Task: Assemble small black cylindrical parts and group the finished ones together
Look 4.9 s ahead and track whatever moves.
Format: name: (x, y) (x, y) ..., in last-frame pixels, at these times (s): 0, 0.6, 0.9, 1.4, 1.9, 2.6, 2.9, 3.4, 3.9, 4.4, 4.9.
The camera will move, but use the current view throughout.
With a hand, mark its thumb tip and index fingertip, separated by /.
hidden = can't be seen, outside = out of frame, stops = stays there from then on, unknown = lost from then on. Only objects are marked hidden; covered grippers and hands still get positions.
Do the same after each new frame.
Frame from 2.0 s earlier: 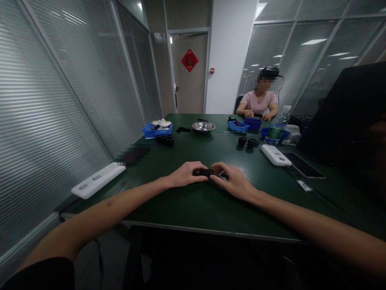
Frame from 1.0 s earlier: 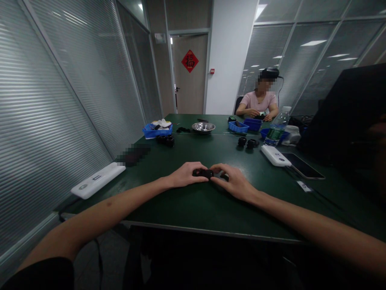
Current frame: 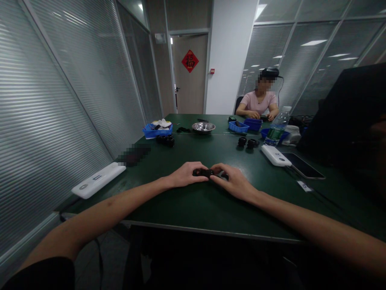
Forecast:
left hand: (209, 180)/(209, 173) (209, 180)/(209, 173) (209, 180)/(210, 173) (209, 180)/(209, 173) (209, 179)/(209, 173) (207, 174)/(208, 168) (205, 171)/(207, 166) (206, 178)/(203, 164) (206, 178)/(203, 164) (205, 175)/(203, 166) (208, 181)/(211, 173)

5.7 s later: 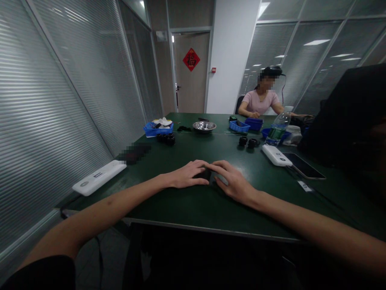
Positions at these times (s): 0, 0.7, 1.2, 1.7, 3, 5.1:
black cylindrical housing: (204, 174) (203, 170) (220, 160) (229, 162) (244, 143) (246, 144)
black cylindrical housing: (170, 140) (170, 140) (170, 140) (170, 140) (170, 140) (177, 144)
left hand: (209, 183)/(211, 177) (208, 182)/(204, 168) (208, 177)/(204, 160) (207, 176)/(205, 164) (202, 167)/(202, 164) (183, 146)/(179, 145)
right hand: (217, 178)/(206, 165) (213, 184)/(200, 172) (223, 173)/(216, 157) (229, 166)/(226, 159) (240, 143)/(244, 140) unknown

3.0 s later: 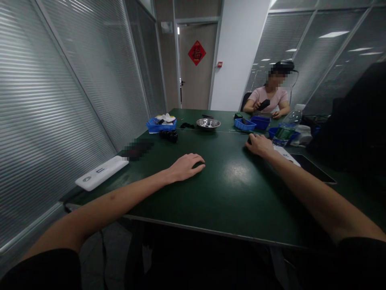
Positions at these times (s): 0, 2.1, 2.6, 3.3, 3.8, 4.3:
black cylindrical housing: (173, 138) (180, 142) (199, 156) (204, 167) stops
left hand: (204, 166)/(205, 163) (186, 143)/(182, 142) (204, 161)/(203, 149) (209, 177)/(210, 167) stops

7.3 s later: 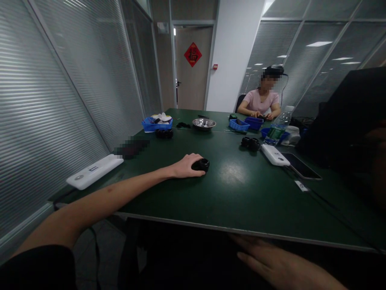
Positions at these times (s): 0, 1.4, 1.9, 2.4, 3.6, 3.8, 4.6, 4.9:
right hand: (243, 258)/(229, 235) (208, 170)/(205, 162) (208, 168)/(208, 161) (210, 168)/(208, 160) (210, 169)/(207, 161) (210, 169)/(209, 162) (210, 170)/(209, 164) (211, 172)/(209, 164)

